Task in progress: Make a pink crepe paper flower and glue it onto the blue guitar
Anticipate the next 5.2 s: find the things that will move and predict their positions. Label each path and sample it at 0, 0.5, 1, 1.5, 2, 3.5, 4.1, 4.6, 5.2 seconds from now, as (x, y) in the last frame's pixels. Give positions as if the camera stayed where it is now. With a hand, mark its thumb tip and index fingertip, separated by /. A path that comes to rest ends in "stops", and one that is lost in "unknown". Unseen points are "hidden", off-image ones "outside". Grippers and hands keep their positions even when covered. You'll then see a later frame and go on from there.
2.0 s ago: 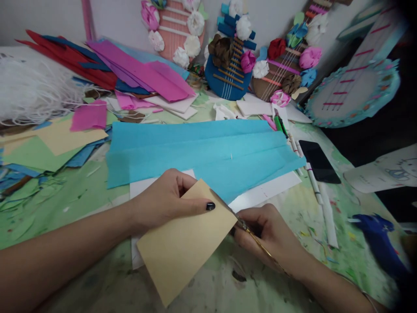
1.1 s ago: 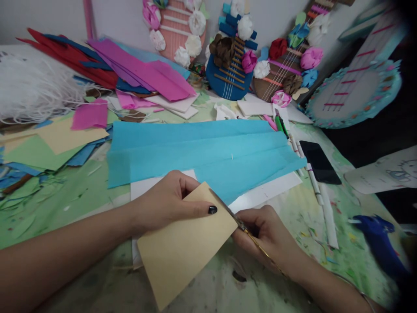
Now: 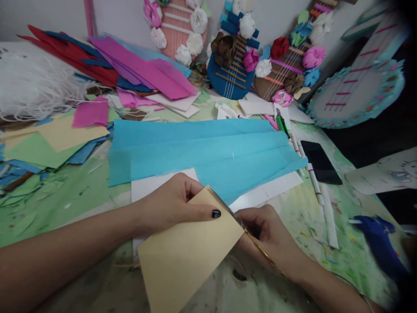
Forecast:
pale yellow card: (188, 252) (188, 253) (187, 254) (186, 256) (187, 241) (184, 221) stops
gold-handled scissors: (248, 232) (247, 233) (247, 234) (247, 234) (256, 216) (260, 224) stops
left hand: (221, 213)/(213, 222) (222, 215)/(217, 224) (223, 215)/(215, 224) (224, 218)/(216, 226) (217, 202)/(206, 214) (210, 190)/(203, 196) stops
right hand: (221, 239)/(236, 247) (218, 238)/(235, 246) (218, 239)/(233, 245) (218, 238)/(238, 248) (233, 218)/(254, 232) (242, 228)/(246, 240) (242, 229)/(260, 239) (241, 228)/(255, 239) (240, 227)/(256, 240)

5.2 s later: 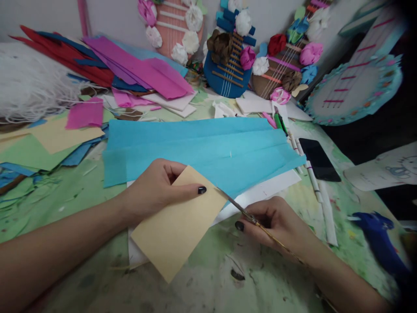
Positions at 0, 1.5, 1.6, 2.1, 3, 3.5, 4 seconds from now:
pale yellow card: (179, 222) (184, 242) (184, 243) (184, 242) (183, 245) (184, 245) (186, 259)
gold-handled scissors: (258, 224) (248, 227) (248, 227) (250, 226) (248, 231) (250, 229) (246, 232)
left hand: (207, 188)/(199, 196) (214, 205)/(207, 213) (214, 204)/(210, 213) (215, 204)/(210, 213) (215, 207)/(210, 216) (218, 203)/(212, 213) (223, 214)/(216, 224)
right hand: (238, 227)/(254, 240) (230, 230)/(251, 240) (230, 230)/(252, 239) (230, 233)/(243, 239) (223, 238)/(233, 241) (226, 236)/(236, 240) (219, 241)/(236, 245)

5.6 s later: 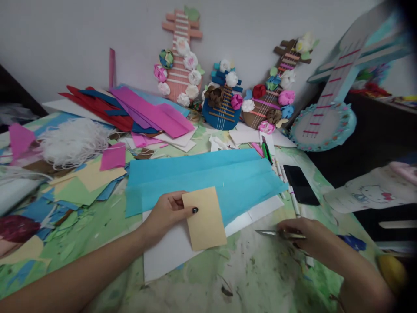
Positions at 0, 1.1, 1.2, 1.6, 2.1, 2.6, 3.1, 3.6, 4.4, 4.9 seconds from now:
pale yellow card: (205, 218) (155, 295) (209, 232) (241, 191) (204, 253) (237, 205) (222, 197) (216, 214) stops
light blue crepe paper sheet: (206, 178) (208, 187) (208, 187) (208, 188) (208, 188) (213, 186) (212, 168) (210, 180) stops
left hand: (199, 210)/(197, 205) (173, 175)/(179, 172) (178, 182)/(183, 175) (186, 195)/(195, 187) (184, 193)/(193, 187) (206, 191)/(217, 184) (196, 177)/(206, 175) (190, 194)/(197, 194) (189, 196)/(198, 196) (191, 198)/(200, 200)

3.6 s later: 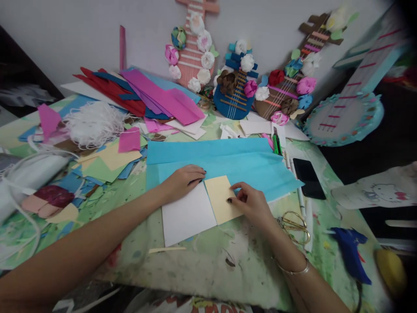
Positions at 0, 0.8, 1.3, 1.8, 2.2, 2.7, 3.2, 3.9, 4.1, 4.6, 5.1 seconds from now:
left hand: (200, 179)/(206, 180) (199, 181)/(207, 182) (201, 183)/(209, 186) (200, 179)/(208, 182) (200, 179)/(207, 181) (200, 180)/(208, 182) (200, 179)/(208, 181) (199, 179)/(207, 181) (200, 179)/(207, 181) (204, 188)/(210, 186) (217, 216)/(213, 190)
right hand: (232, 198)/(230, 191) (234, 196)/(231, 193) (234, 196)/(230, 194) (233, 193)/(229, 190) (233, 192)/(229, 190) (230, 195)/(229, 190) (230, 198)/(224, 187) (235, 196)/(223, 189) (235, 196)/(223, 188) (226, 202)/(223, 187) (227, 212)/(224, 187)

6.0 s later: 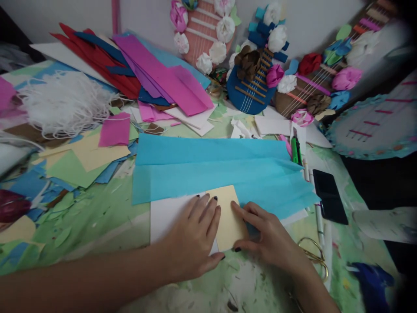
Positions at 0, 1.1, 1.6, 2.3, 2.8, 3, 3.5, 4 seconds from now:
left hand: (225, 254)/(221, 210) (219, 251)/(226, 209) (223, 250)/(234, 214) (217, 238)/(222, 207) (218, 240)/(224, 208) (217, 244)/(224, 209) stops
right hand: (234, 242)/(230, 204) (250, 236)/(237, 209) (253, 237)/(237, 210) (251, 237)/(241, 208) stops

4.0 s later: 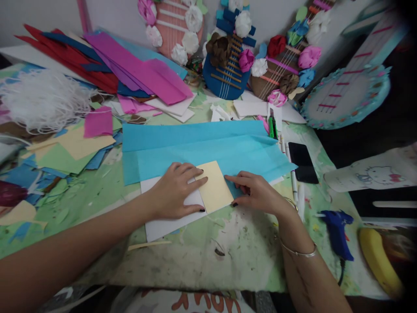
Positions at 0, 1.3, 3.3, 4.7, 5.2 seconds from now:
green utility knife: (272, 125) (272, 125) (311, 114) (251, 168) (247, 170)
left hand: (203, 208)/(207, 180) (207, 208)/(210, 183) (217, 199)/(221, 181) stops
right hand: (234, 200)/(224, 178) (232, 201)/(223, 178) (305, 113)/(304, 115) (246, 171)/(247, 152) (242, 175)/(244, 158)

